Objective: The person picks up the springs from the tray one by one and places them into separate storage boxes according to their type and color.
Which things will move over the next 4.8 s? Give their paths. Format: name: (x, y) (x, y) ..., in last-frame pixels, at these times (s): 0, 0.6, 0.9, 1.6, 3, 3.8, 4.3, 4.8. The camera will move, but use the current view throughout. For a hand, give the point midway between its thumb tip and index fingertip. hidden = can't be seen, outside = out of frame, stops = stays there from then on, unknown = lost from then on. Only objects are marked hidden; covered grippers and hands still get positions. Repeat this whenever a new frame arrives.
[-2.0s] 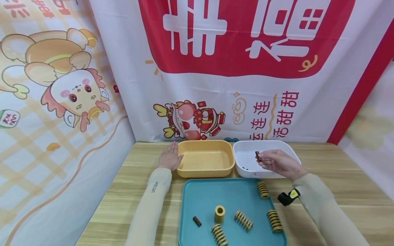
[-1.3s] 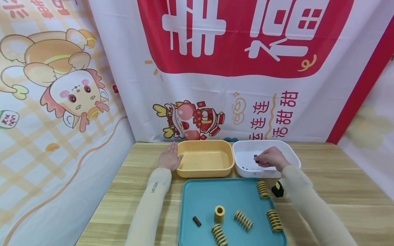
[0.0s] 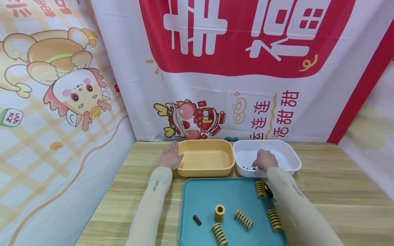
small brown spring: (197, 220) (197, 220) hidden hidden (204, 196) (225, 176) (235, 164) (241, 159)
right hand: (251, 165) (207, 187) (190, 217) (189, 216) (197, 196) (220, 173) (230, 161) (238, 156)

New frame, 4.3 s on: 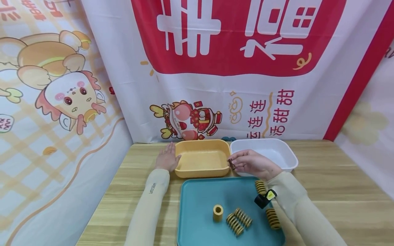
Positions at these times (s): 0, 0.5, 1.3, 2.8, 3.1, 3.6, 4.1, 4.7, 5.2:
small brown spring: (231, 164) (238, 158) (245, 154) (258, 162) (258, 164) (258, 166) stops
right hand: (227, 161) (234, 156) (242, 150) (252, 160) (254, 166) (254, 165) (257, 162) (276, 142) (271, 147)

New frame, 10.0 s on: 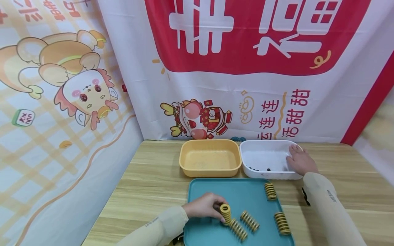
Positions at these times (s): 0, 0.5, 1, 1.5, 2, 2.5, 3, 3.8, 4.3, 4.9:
large yellow spring: (226, 214) (226, 211) (225, 206) (224, 201) (221, 193) (219, 185) (217, 180) (210, 167) (204, 158) (200, 157)
left hand: (224, 216) (224, 212) (224, 205) (223, 201) (220, 192) (217, 186) (215, 181) (208, 166) (204, 159) (199, 159)

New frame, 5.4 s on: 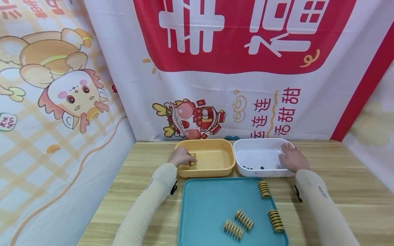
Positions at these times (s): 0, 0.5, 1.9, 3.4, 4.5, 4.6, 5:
large yellow spring: (233, 230) (233, 230) (233, 230) (237, 234) (236, 239) (237, 235) (238, 221)
left hand: (191, 161) (189, 165) (231, 203) (235, 235) (237, 237) (237, 233) (237, 217)

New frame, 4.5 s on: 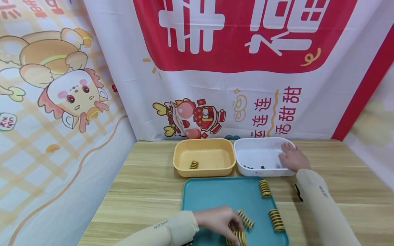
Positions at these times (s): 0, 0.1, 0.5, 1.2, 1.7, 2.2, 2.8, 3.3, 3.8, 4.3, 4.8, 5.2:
large yellow spring: (236, 238) (237, 235) (239, 221) (236, 207) (234, 200) (231, 192) (226, 179) (219, 168) (208, 159) (199, 155) (199, 160) (200, 161)
left hand: (237, 237) (238, 233) (237, 216) (235, 202) (233, 196) (230, 188) (224, 175) (217, 163) (205, 155) (197, 153) (196, 162) (197, 162)

